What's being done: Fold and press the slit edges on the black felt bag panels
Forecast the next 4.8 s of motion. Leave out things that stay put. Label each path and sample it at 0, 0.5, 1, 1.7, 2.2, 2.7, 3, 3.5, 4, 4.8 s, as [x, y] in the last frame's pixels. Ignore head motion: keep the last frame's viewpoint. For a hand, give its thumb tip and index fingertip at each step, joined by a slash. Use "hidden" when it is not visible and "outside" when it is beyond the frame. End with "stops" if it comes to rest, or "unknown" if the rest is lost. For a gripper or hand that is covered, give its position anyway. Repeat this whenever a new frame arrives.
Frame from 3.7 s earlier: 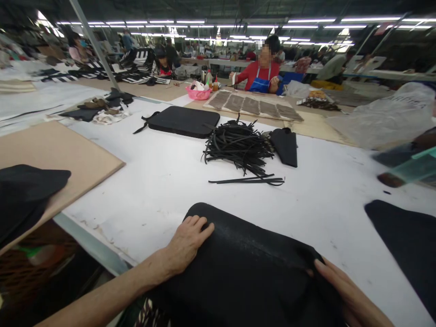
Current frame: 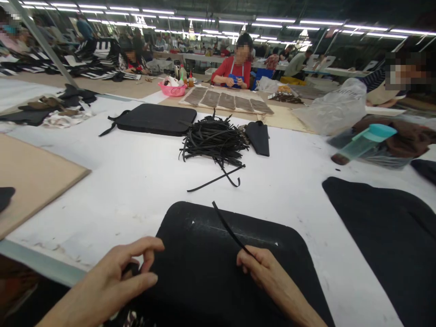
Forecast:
thin black strip: [235, 238] [219, 269] [233, 256] [237, 236] [237, 236] [233, 235] stops
thin black strip: hidden [119, 275] hidden hidden hidden hidden hidden hidden [130, 255] [151, 250]
right hand: [240, 255]/[242, 269] [231, 275]/[235, 296] [272, 265]/[276, 283] [281, 247]/[284, 262] [279, 245]/[285, 261] [280, 244]/[285, 258] [283, 245]/[285, 256] [284, 247]/[285, 257] [284, 247]/[291, 255] [248, 257]/[235, 237]

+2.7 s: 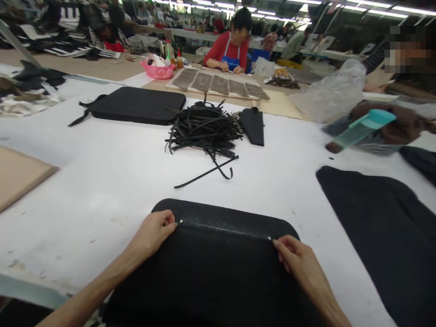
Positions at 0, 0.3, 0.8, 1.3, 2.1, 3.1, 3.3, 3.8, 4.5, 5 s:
thin black strip: hidden hidden hidden [105, 268] [132, 258] [182, 261] [194, 254] [205, 248] [232, 229] [231, 229]
left hand: [176, 224]/[172, 229] [179, 223]/[173, 229] [179, 222]/[171, 230] [175, 222]/[173, 223] [203, 250]/[224, 235] [188, 232]/[197, 210] [191, 237]/[201, 214] [195, 242]/[195, 249] [182, 213]/[178, 216] [178, 216]/[179, 220]
right hand: [274, 241]/[279, 254] [277, 242]/[279, 252] [278, 243]/[279, 253] [278, 243]/[284, 250] [241, 256]/[228, 235] [204, 274]/[196, 258] [200, 248]/[189, 269] [218, 248]/[229, 267] [275, 236]/[274, 243] [275, 235]/[276, 244]

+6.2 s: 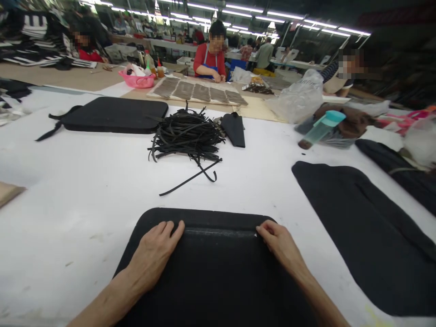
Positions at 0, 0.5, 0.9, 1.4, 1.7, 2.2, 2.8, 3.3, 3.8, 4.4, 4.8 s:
black felt panel with slit: [215, 277] [215, 277] [215, 277] [215, 277] [215, 277] [215, 277] [215, 277] [208, 270] [213, 280] [204, 281] [210, 280]
left hand: [163, 240]/[183, 224] [164, 243]/[190, 226] [163, 242]/[187, 225] [149, 231]/[165, 212] [193, 244]/[206, 227] [186, 244]/[204, 227] [143, 232]/[155, 222] [213, 276]/[221, 259] [207, 263]/[221, 253] [230, 242]/[234, 245] [219, 244]/[219, 248]
right hand: [259, 227]/[262, 238] [260, 227]/[264, 237] [261, 228]/[267, 233] [271, 230]/[266, 225] [225, 240]/[214, 227] [240, 242]/[227, 228] [273, 239]/[269, 238] [220, 220]/[222, 217] [242, 209]/[241, 215] [254, 220]/[246, 211] [249, 242]/[245, 249]

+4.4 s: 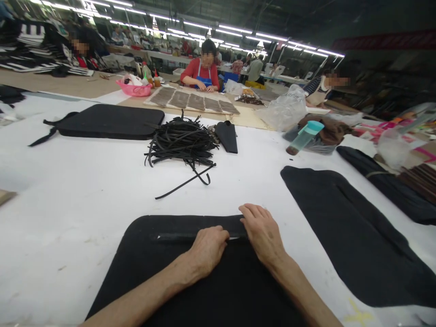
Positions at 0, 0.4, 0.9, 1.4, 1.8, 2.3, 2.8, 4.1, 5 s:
left hand: [222, 241]/[226, 244] [212, 243]/[212, 248] [164, 237]/[171, 241] [166, 233]/[177, 223] [187, 237]/[190, 242] [186, 244]/[190, 244] [177, 248]/[189, 245] [150, 238]/[162, 229] [199, 259]/[214, 249]
right hand: [244, 219]/[237, 211] [240, 241]/[236, 248] [230, 243]/[223, 248] [202, 238]/[195, 240] [205, 239]/[200, 242] [208, 245]/[203, 241] [220, 250]/[214, 242] [267, 255]/[254, 240] [263, 257]/[250, 248]

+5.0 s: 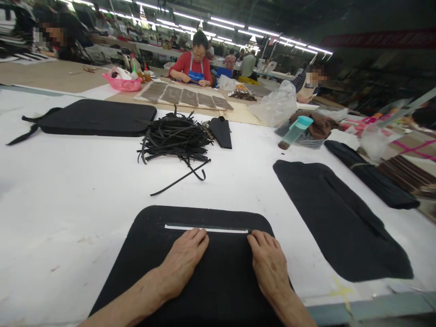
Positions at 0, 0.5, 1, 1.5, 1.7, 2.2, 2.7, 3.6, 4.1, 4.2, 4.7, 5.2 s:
black felt panel with slit: [201, 277] [193, 267] [195, 265] [194, 266] [194, 266] [194, 267] [196, 267] [199, 266] [202, 267] [204, 268] [204, 269] [199, 269]
left hand: [197, 251]/[211, 242] [160, 223]/[170, 223] [170, 226]/[171, 228] [168, 221]/[172, 223] [169, 220]/[173, 223] [170, 219]/[170, 225] [169, 216]/[170, 222] [176, 228]/[179, 232] [177, 238]/[194, 223] [179, 239]/[197, 224] [173, 237]/[190, 222] [178, 234]/[187, 219]
right hand: [258, 246]/[246, 239] [191, 231]/[187, 232] [184, 223]/[182, 228] [194, 224]/[191, 225] [213, 224]/[209, 223] [225, 222]/[224, 227] [226, 220]/[225, 226] stops

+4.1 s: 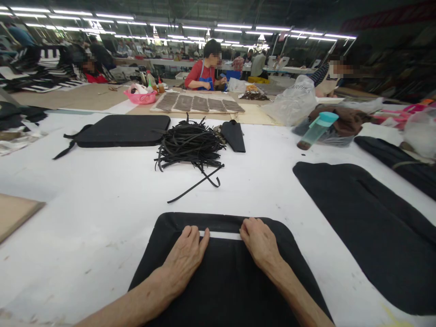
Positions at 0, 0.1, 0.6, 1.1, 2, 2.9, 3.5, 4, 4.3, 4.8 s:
left hand: [194, 247]/[210, 232] [196, 248]/[214, 232] [190, 245]/[206, 230] [195, 242]/[203, 227] [213, 245]/[225, 231] [230, 243]/[252, 231] [231, 244]/[252, 232] [228, 254]/[236, 230] [204, 282]/[212, 246] [195, 263]/[195, 244]
right hand: [245, 227]/[245, 234] [246, 228]/[245, 235] [245, 228]/[246, 235] [243, 227]/[243, 234] [260, 232]/[261, 237] [262, 233]/[264, 229] [271, 228]/[267, 228] [268, 232]/[276, 239] [249, 230]/[253, 237] [187, 227]/[189, 231]

